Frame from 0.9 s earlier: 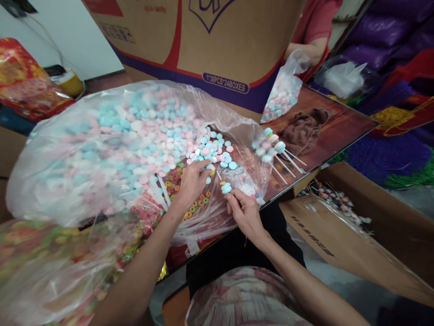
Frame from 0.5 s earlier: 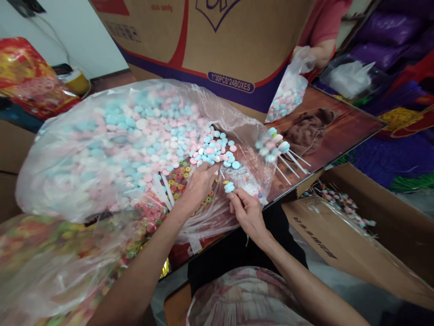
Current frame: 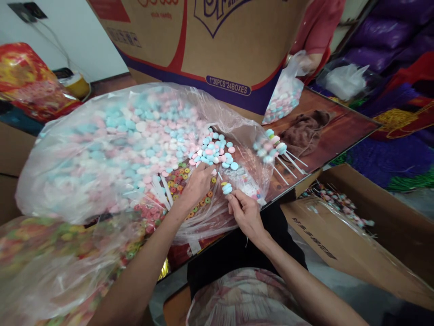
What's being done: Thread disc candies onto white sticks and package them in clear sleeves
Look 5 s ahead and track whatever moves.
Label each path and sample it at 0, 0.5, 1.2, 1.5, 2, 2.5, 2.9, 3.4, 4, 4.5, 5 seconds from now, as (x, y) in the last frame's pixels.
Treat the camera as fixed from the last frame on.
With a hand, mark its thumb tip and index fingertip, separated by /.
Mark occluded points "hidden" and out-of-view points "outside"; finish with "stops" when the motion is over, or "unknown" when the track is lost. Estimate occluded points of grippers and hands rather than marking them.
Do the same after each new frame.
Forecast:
white stick with threaded candies: (229, 192) (226, 194) (229, 193) (230, 193) (230, 192) (231, 192) (227, 193) (224, 195) (223, 196) stops
pink disc candy: (214, 172) (213, 173) (221, 178) (223, 182) (223, 179) (224, 179) (220, 180) (217, 182) (215, 184) stops
left hand: (211, 173)/(218, 172) (215, 174)/(216, 168) (219, 182)/(225, 174) (219, 189)/(225, 178) (203, 187)/(206, 185) (211, 180)/(216, 181) (213, 174)/(214, 176) (209, 176)/(208, 175) (210, 175)/(210, 175) (210, 173)/(213, 177) (207, 174)/(207, 175)

